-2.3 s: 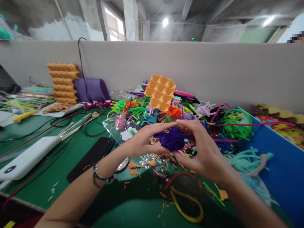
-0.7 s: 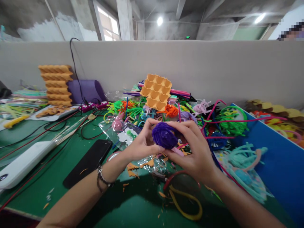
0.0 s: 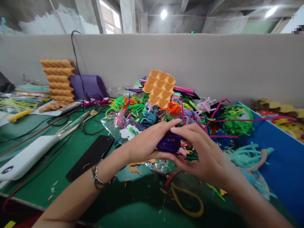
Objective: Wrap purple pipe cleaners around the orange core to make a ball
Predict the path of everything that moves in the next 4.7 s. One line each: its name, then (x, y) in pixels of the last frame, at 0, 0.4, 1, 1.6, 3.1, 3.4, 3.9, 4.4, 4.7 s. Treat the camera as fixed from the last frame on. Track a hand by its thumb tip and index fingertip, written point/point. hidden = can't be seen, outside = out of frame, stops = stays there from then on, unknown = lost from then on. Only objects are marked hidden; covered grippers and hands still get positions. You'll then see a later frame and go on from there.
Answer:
left hand: (179, 166)/(184, 122) (176, 166)/(163, 140) (181, 175)/(168, 150) (180, 167)/(168, 147) (177, 160)/(169, 145) (177, 162)/(170, 147) (176, 164)/(168, 142) (178, 159)/(164, 139) (177, 153)/(172, 118)
right hand: (173, 150)/(169, 134) (177, 150)/(172, 142) (183, 153)/(181, 149) (181, 146)/(177, 149) (174, 148)/(173, 143) (173, 148)/(172, 146) (180, 144)/(181, 142) (161, 160)/(175, 131) (164, 151)/(171, 126)

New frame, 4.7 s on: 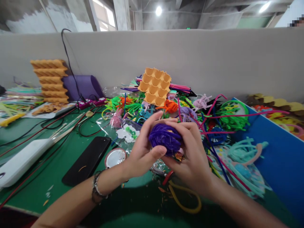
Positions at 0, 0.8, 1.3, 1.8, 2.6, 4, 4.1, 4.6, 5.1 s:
purple pipe cleaner ball: (165, 139) (162, 146) (162, 150) (171, 190) (136, 134) (142, 145) (142, 146) (135, 149) (133, 156)
pink hot glue gun: (177, 151) (177, 151) (177, 151) (177, 151) (167, 142) (181, 133) (179, 135) stops
left hand: (170, 153)/(166, 116) (179, 175)/(174, 126) (171, 171)/(178, 134) outside/(192, 196) (141, 136)/(139, 126) (146, 151)/(144, 142) (148, 152)/(145, 143) (132, 147)/(147, 138) (129, 153)/(149, 147)
right hand: (158, 150)/(164, 124) (170, 152)/(161, 126) (186, 146)/(176, 136) (175, 138)/(169, 133) (169, 150)/(169, 147) (174, 143)/(185, 146) (173, 145)/(183, 148) (174, 146)/(182, 147) (174, 147)/(180, 147)

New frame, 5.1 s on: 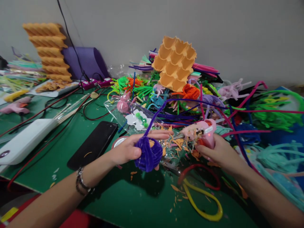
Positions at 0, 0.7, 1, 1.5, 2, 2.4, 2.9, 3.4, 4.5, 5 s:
purple pipe cleaner ball: (148, 154) (149, 157) (148, 152) (151, 154) (151, 154) (150, 153) (149, 136) (155, 141) stops
left hand: (146, 153)/(165, 142) (145, 158)/(171, 140) (145, 154)/(168, 133) (148, 165)/(169, 142) (148, 161)/(170, 139) (145, 160)/(168, 139) (155, 144)/(160, 122) (163, 153)/(163, 121) (167, 156)/(167, 124) (166, 155)/(165, 124)

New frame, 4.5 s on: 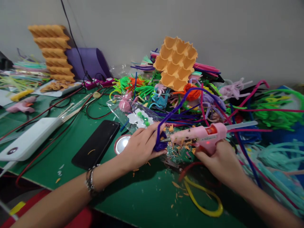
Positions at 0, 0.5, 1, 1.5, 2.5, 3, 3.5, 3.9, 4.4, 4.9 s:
purple pipe cleaner ball: (160, 141) (159, 140) (158, 139) (155, 135) (156, 135) (156, 137) (162, 143) (161, 143) (166, 146) (163, 152)
pink hot glue gun: (202, 136) (202, 135) (203, 135) (204, 132) (189, 140) (195, 150) stops
left hand: (169, 153)/(169, 122) (168, 152)/(167, 122) (167, 151)/(163, 121) (163, 145)/(160, 118) (164, 146)/(161, 121) (166, 148)/(162, 127) (171, 149)/(163, 134) (176, 153)/(166, 132) (178, 152)/(170, 132) (183, 174)/(172, 133)
right hand: (196, 148)/(208, 157) (197, 147)/(212, 158) (199, 145)/(209, 155) (200, 141)/(206, 148) (194, 157)/(188, 128) (217, 140)/(217, 107) (165, 135)/(154, 128) (165, 145)/(167, 146) (177, 134)/(177, 139) (200, 146)/(190, 150)

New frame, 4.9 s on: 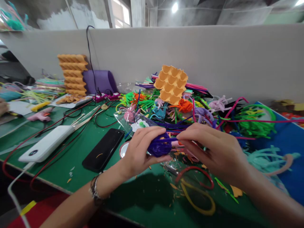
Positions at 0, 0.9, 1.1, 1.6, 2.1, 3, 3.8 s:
purple pipe cleaner ball: (160, 145) (155, 142) (154, 138) (169, 130) (190, 124) (190, 132) (190, 131)
left hand: (173, 160)/(166, 133) (167, 160)/(155, 119) (163, 151)/(154, 116) (170, 127)/(170, 111) (194, 120)/(187, 108) (191, 133)/(185, 133) (182, 135)/(176, 128)
right hand: (182, 139)/(177, 142) (176, 152)/(169, 151) (167, 154)/(163, 143) (165, 148)/(175, 124) (186, 134)/(190, 116) (185, 138)/(188, 128) (186, 137)/(192, 127)

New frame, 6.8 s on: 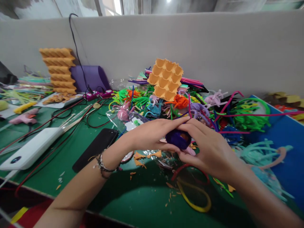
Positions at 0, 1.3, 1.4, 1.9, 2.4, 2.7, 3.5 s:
purple pipe cleaner ball: (178, 139) (172, 119) (173, 119) (172, 114) (172, 115) (170, 114) (171, 124)
left hand: (180, 151)/(193, 118) (173, 126)/(162, 112) (173, 125)/(163, 113) (161, 105)/(180, 111) (158, 108)/(178, 110) (157, 105)/(176, 109) (173, 133)/(170, 122)
right hand: (181, 144)/(175, 131) (190, 128)/(186, 129) (189, 129)/(186, 131) (197, 124)/(194, 121) (177, 135)/(183, 145) (180, 134)/(186, 146) (203, 131)/(196, 121)

